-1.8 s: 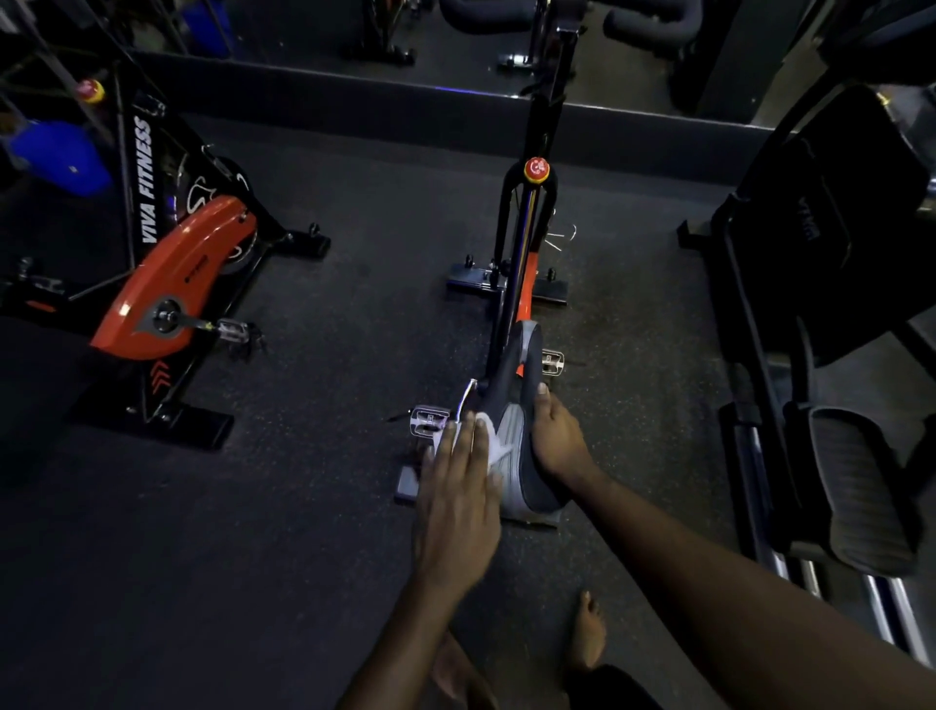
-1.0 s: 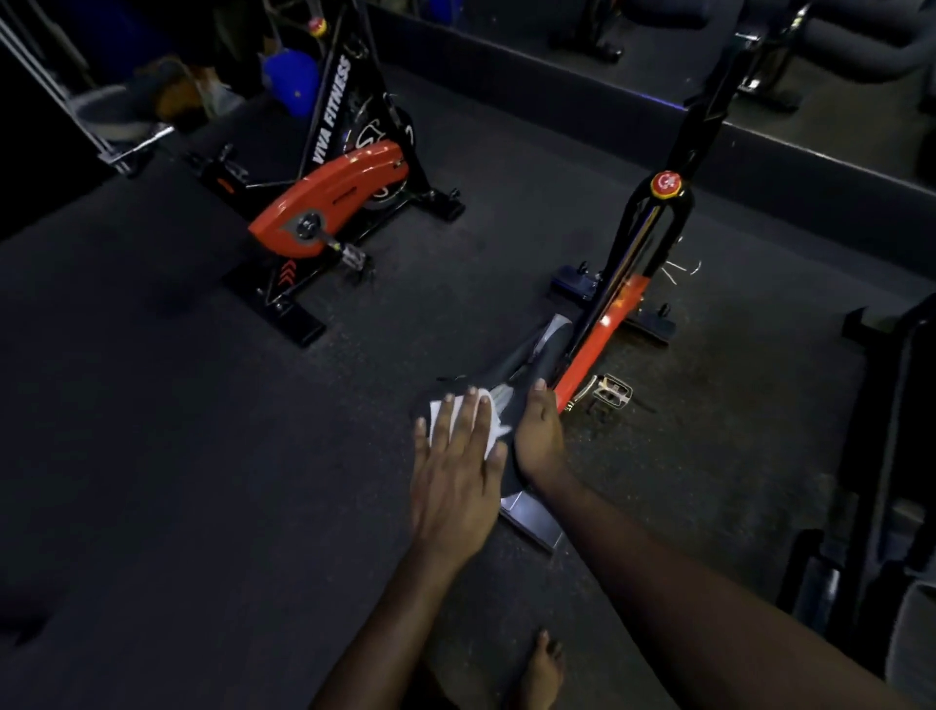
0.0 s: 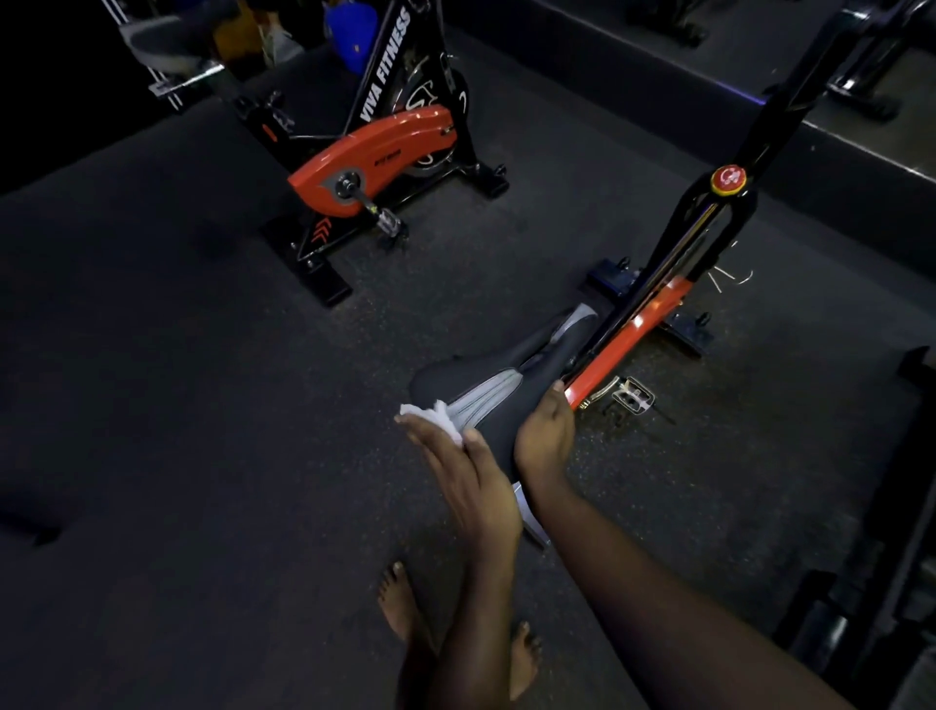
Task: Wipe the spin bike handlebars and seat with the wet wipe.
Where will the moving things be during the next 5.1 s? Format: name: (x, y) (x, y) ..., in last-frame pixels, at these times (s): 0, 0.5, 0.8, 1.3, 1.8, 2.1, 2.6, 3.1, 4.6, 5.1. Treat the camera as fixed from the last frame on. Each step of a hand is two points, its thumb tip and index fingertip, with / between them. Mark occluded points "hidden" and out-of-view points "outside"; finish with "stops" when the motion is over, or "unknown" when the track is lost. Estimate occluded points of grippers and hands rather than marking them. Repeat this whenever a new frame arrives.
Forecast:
white wet wipe: (433, 422) (429, 360) (450, 362) (501, 343) (505, 355) (520, 340) (530, 341) (426, 359) outside outside
left hand: (461, 430)/(407, 413) (417, 362)/(424, 353) (435, 359)/(454, 358) (531, 397)/(547, 346) (507, 405)/(547, 375) (531, 394)/(561, 352) (537, 340)/(515, 352) (415, 353)/(424, 361) outside outside
right hand: (556, 385)/(536, 385) (558, 385)/(538, 384) (561, 384)/(533, 386) (560, 398)/(532, 407) (577, 413)/(551, 418) (575, 411)/(548, 417) (566, 405)/(545, 416) (555, 363)/(554, 340) outside outside

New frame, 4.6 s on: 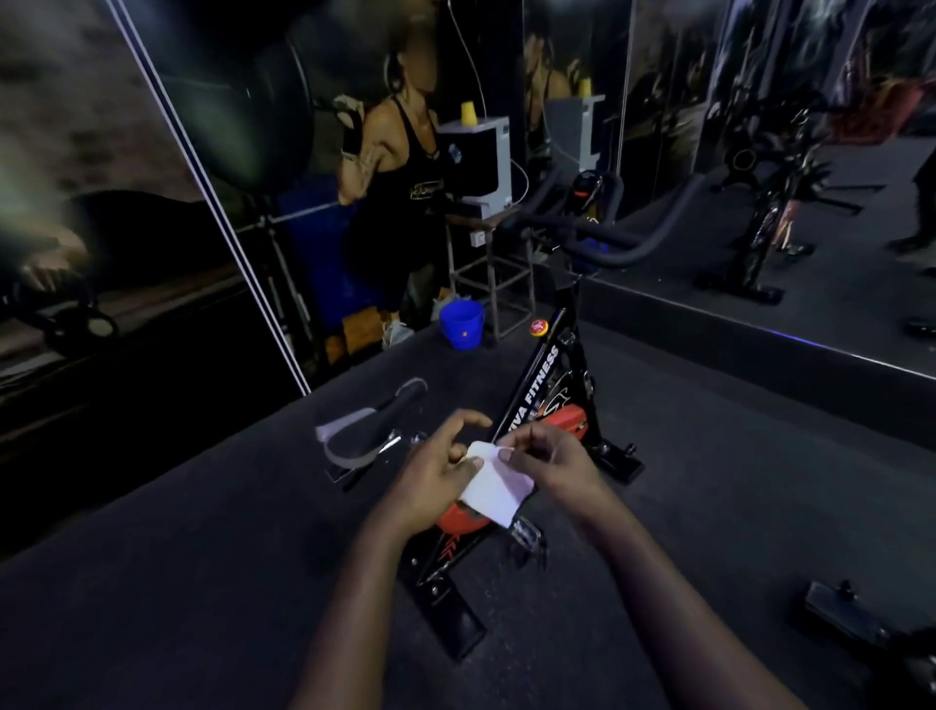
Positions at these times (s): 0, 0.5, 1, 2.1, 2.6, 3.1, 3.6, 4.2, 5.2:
white wet wipe: (496, 483) (461, 372) (488, 342) (595, 277) (565, 239) (590, 225) (572, 239) (612, 246) (642, 238)
left hand: (474, 460)/(489, 429) (448, 353)/(466, 350) (478, 330)/(490, 314) (584, 267)/(594, 247) (554, 228)/(559, 217) (558, 234)/(565, 226) (557, 243)/(562, 242) (572, 233)/(580, 242) (603, 224)/(602, 220)
right hand: (503, 456)/(504, 449) (474, 369)/(476, 363) (515, 326)/(514, 323) (601, 272)/(601, 273) (580, 234)/(577, 227) (594, 234)/(594, 229) (564, 261)/(561, 235) (600, 268)/(605, 246) (641, 246)/(650, 230)

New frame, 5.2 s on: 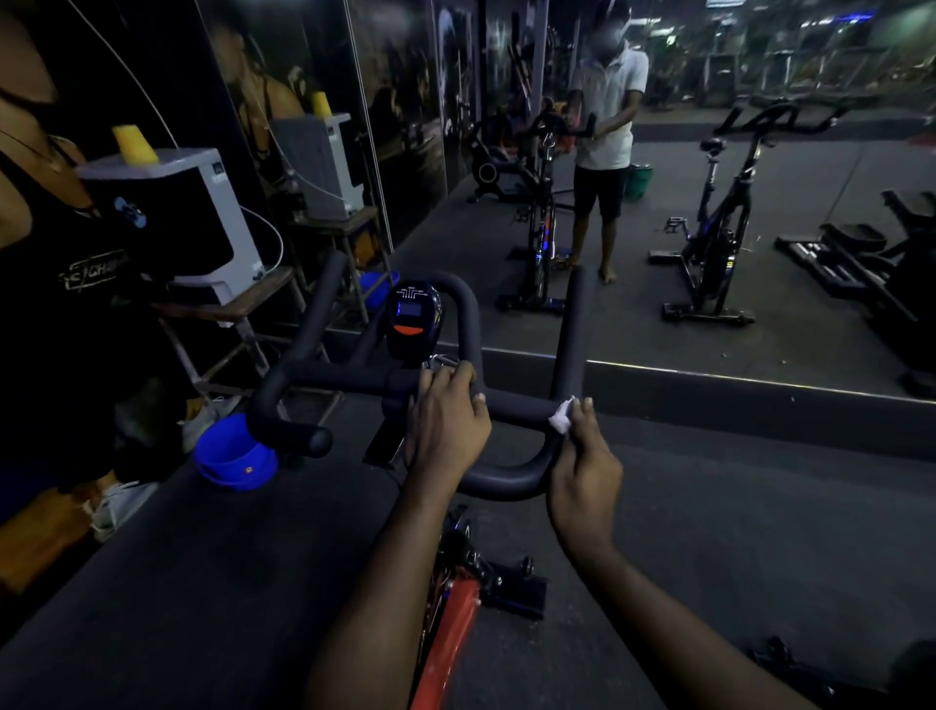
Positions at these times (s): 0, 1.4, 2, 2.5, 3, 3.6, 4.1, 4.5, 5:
white wet wipe: (563, 417) (535, 469) (526, 448) (459, 445) (448, 445) (546, 384) (583, 282) (560, 300) (573, 269)
left hand: (479, 395)/(473, 386) (506, 428)/(514, 437) (498, 450)/(508, 443) (426, 443)/(449, 461) (419, 446)/(446, 464) (533, 355)/(540, 349) (507, 301)/(505, 286) (489, 319)/(500, 311) (485, 330)/(509, 321)
right hand: (568, 436)/(571, 398) (546, 490)/(537, 477) (604, 474)/(610, 469) (578, 475)/(579, 469) (547, 466)/(545, 455) (553, 385)/(557, 377) (596, 306)/(578, 283) (580, 324)/(555, 300) (592, 283)/(569, 280)

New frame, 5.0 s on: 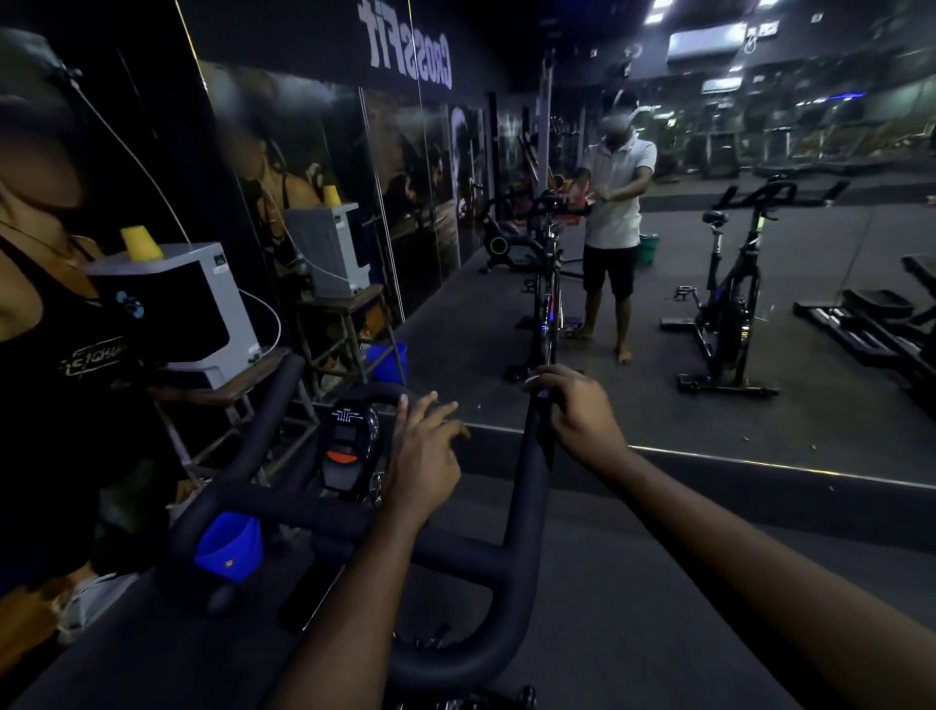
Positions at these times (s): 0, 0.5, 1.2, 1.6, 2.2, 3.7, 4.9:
white wet wipe: (532, 382) (536, 438) (565, 442) (558, 505) (554, 400) (448, 526) (375, 495)
left hand: (435, 450)/(463, 439) (431, 451)/(462, 439) (433, 450)/(464, 442) (435, 455)/(466, 444) (426, 454)/(457, 434) (346, 528)/(371, 514) (320, 550)/(328, 499)
right hand: (554, 398)/(528, 394) (536, 444)/(519, 445) (567, 442)/(559, 417) (563, 506)/(558, 477) (569, 432)/(555, 388) (477, 588)/(430, 527) (406, 537)/(373, 524)

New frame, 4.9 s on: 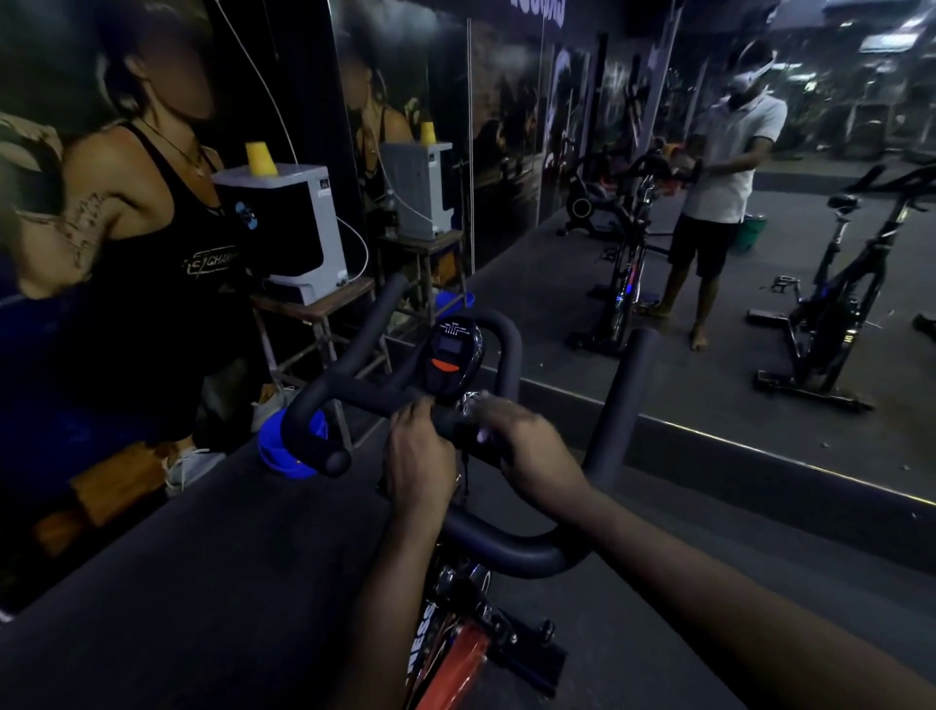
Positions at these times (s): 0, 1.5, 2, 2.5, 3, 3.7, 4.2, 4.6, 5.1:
white wet wipe: (475, 401) (527, 417) (535, 435) (512, 424) (479, 429) (511, 346) (506, 333) (504, 312) (478, 294)
left hand: (421, 439)/(430, 399) (479, 386)/(496, 372) (519, 418)/(528, 394) (485, 407)/(499, 383) (456, 401)/(472, 381) (467, 331)/(466, 303) (470, 334)/(476, 307) (454, 296)/(471, 283) (459, 285)/(461, 291)
right hand: (498, 442)/(470, 426) (551, 405)/(543, 399) (560, 415)/(557, 412) (529, 403)/(531, 407) (479, 414)/(497, 392) (512, 366)/(511, 336) (504, 360)/(508, 335) (508, 313)/(514, 327) (510, 310)/(499, 323)

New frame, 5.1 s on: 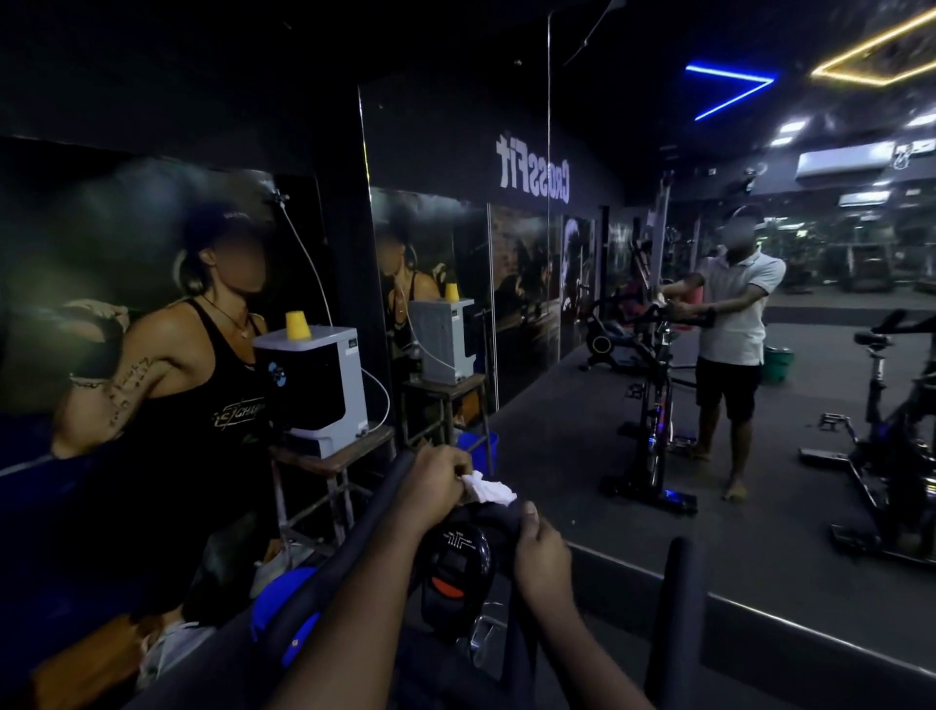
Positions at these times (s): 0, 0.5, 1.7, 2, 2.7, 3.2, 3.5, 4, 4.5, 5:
white wet wipe: (487, 490) (484, 496) (398, 579) (396, 563) (457, 466) (442, 497) (482, 487) (551, 536) (541, 578) (499, 664)
left hand: (465, 479)/(468, 487) (446, 495)/(469, 501) (383, 591)/(393, 580) (377, 560)/(386, 570) (439, 497)/(436, 506) (439, 512)/(434, 530) (439, 509)/(434, 542) (445, 512)/(436, 536) (435, 538)/(429, 542) (372, 605)/(394, 601)
right hand: (524, 507)/(512, 520) (547, 521)/(542, 529) (552, 525)/(549, 532) (545, 531)/(539, 521) (471, 465)/(470, 465) (463, 500)/(458, 511) (493, 504)/(482, 509) (558, 529)/(534, 561) (541, 590)/(543, 607) (489, 701)/(498, 651)

